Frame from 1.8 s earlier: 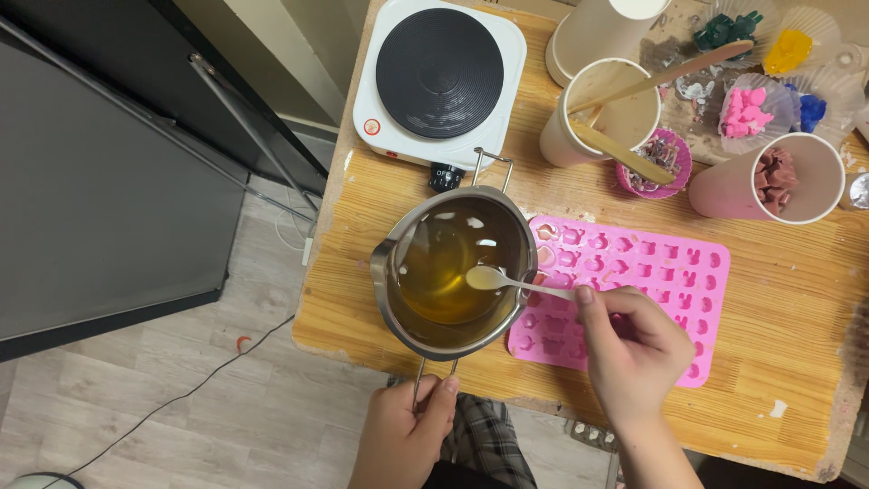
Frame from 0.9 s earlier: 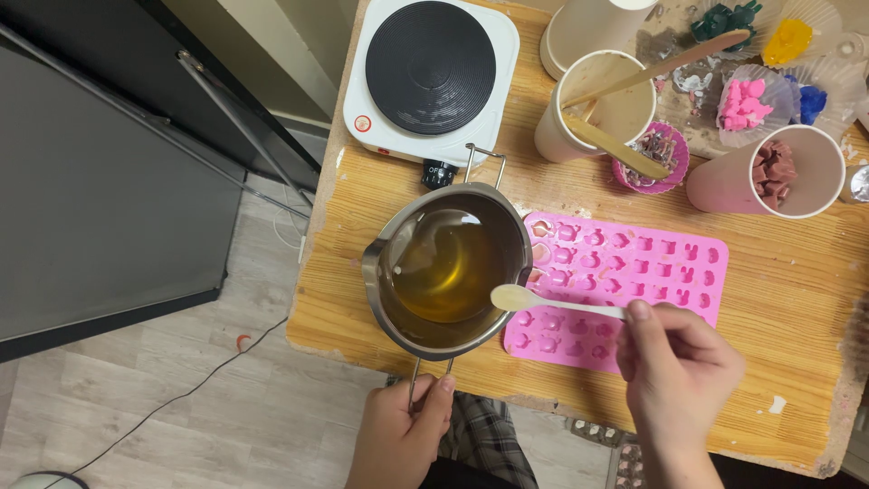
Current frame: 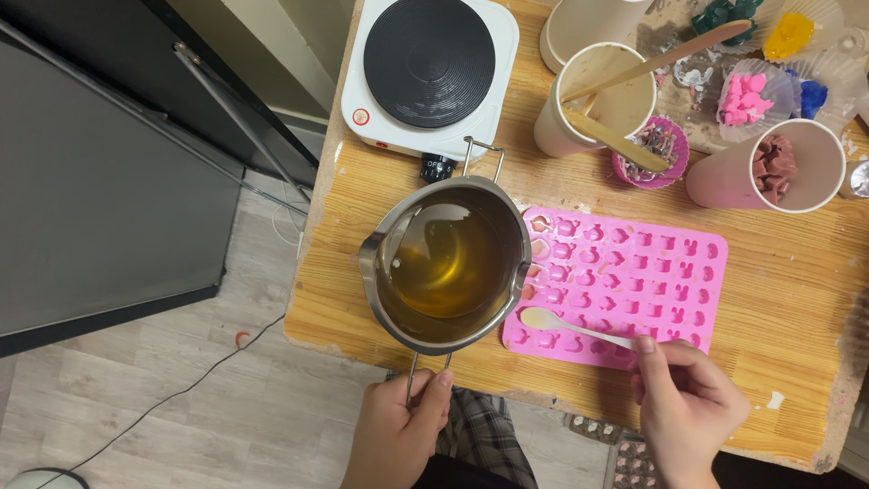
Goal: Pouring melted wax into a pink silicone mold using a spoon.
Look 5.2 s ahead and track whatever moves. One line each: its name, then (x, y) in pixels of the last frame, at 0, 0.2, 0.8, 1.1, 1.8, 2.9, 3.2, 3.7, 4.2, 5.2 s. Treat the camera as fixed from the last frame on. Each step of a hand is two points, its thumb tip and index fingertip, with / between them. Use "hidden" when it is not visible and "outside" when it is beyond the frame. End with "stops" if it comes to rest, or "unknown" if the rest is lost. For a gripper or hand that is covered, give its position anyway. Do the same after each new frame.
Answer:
white plastic spoon: (580, 330) (580, 332) (578, 334) (575, 336) (571, 350) (536, 285) (525, 284) (517, 291) (557, 309) (575, 351)
right hand: (647, 342)/(642, 354) (647, 346)/(643, 362) (636, 355)/(644, 368) (623, 365)/(637, 368) (602, 391)/(623, 385) (602, 299)/(614, 313) (590, 290)/(592, 301) (582, 286)/(581, 302) (640, 312)/(638, 325) (639, 367)/(640, 376)

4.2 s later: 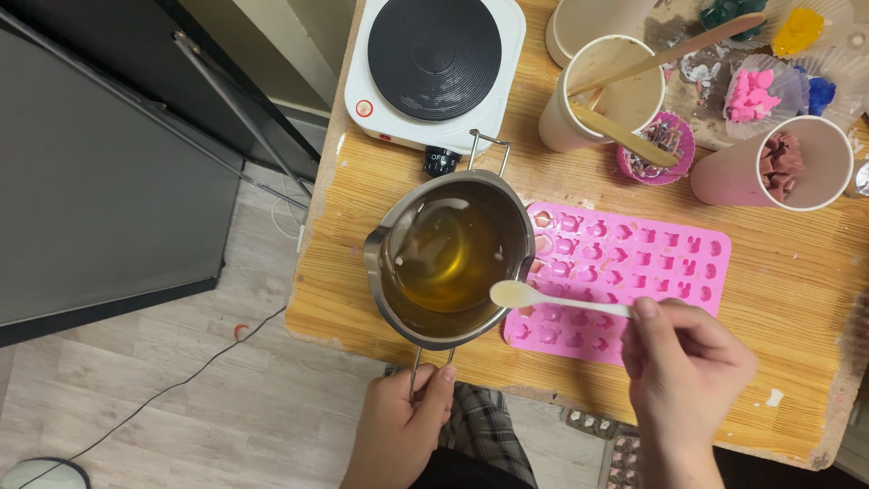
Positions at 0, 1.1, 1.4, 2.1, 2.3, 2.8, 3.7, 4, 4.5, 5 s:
white plastic spoon: (561, 302) (578, 344) (573, 350) (567, 363) (589, 353) (552, 283) (558, 311) (592, 347) (577, 349) (575, 351)
right hand: (644, 305)/(642, 318) (642, 361)/(643, 370) (631, 372)/(636, 380) (599, 397)/(619, 397) (641, 397)/(658, 399) (621, 304)/(626, 317) (641, 323)/(635, 337) (672, 362)/(662, 376) (634, 372)/(637, 378) (632, 377)/(644, 383)

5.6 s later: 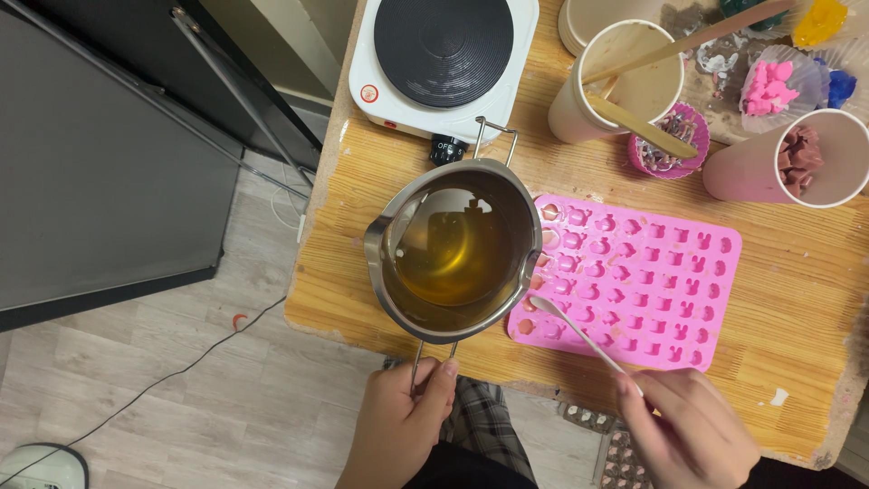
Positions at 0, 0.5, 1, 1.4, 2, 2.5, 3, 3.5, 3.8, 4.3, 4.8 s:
white plastic spoon: (580, 333) (617, 317) (555, 254) (540, 252) (521, 266) (558, 270) (629, 263) (631, 235) (632, 233) (632, 234) (640, 239)
right hand: (624, 376)/(640, 370) (695, 364)/(689, 369) (624, 284)/(632, 288) (606, 262)/(610, 267) (590, 262)/(584, 267) (642, 270)/(633, 279) (719, 272)/(706, 288) (710, 244)/(697, 261) (710, 244)/(699, 261) (693, 254)/(700, 269) (701, 277)/(712, 279)

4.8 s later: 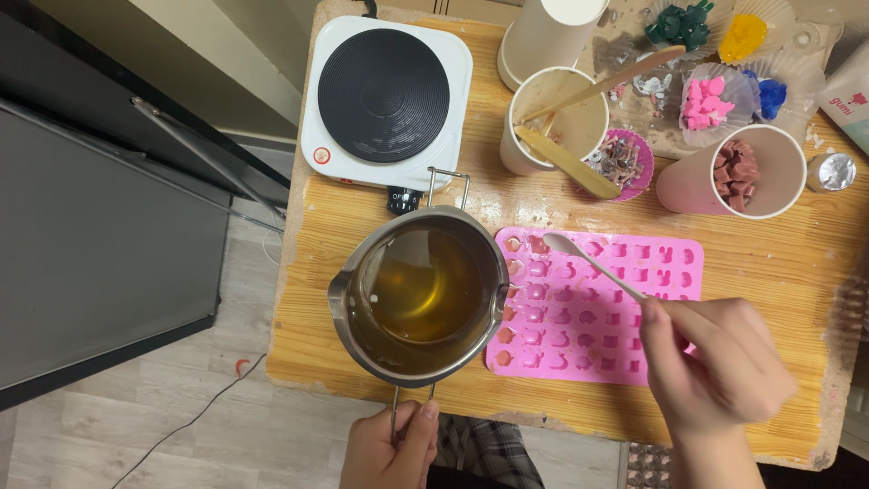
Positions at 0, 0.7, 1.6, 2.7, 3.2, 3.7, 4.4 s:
white plastic spoon: (597, 266) (506, 290) (539, 289) (598, 254) (597, 253) (593, 256) (525, 293)
right hand: (657, 299)/(667, 300) (569, 300)/(576, 308) (622, 290)/(617, 298) (671, 261)/(662, 282) (666, 269)/(661, 289) (658, 269)/(663, 284) (597, 304)/(597, 310)

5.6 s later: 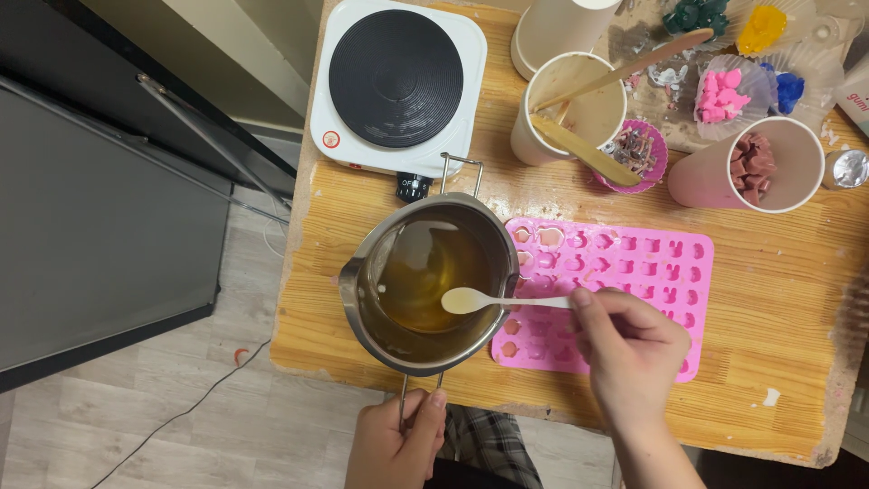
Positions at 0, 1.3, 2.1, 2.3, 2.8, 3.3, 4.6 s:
white plastic spoon: (508, 300) (602, 276) (598, 299) (538, 304) (504, 302) (588, 291) (574, 306)
right hand: (583, 295)/(579, 307) (671, 290)/(672, 309) (673, 338)/(684, 342) (601, 334)/(612, 337) (569, 307)/(569, 317) (682, 299)/(671, 319) (652, 337)/(659, 338)

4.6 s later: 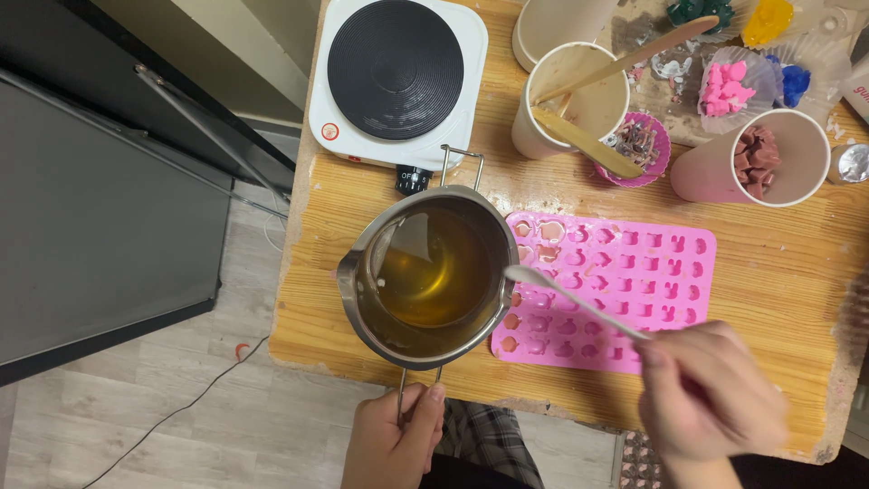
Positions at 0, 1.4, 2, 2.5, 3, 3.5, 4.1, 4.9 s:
white plastic spoon: (576, 300) (597, 279) (598, 303) (505, 291) (494, 301) (573, 294) (604, 298) (527, 303)
right hand: (655, 332)/(662, 333) (659, 300)/(664, 303) (687, 330)/(682, 337) (568, 305)/(573, 311) (564, 297)/(559, 307) (660, 299)/(650, 311) (671, 327)/(676, 331) (592, 328)/(600, 331)

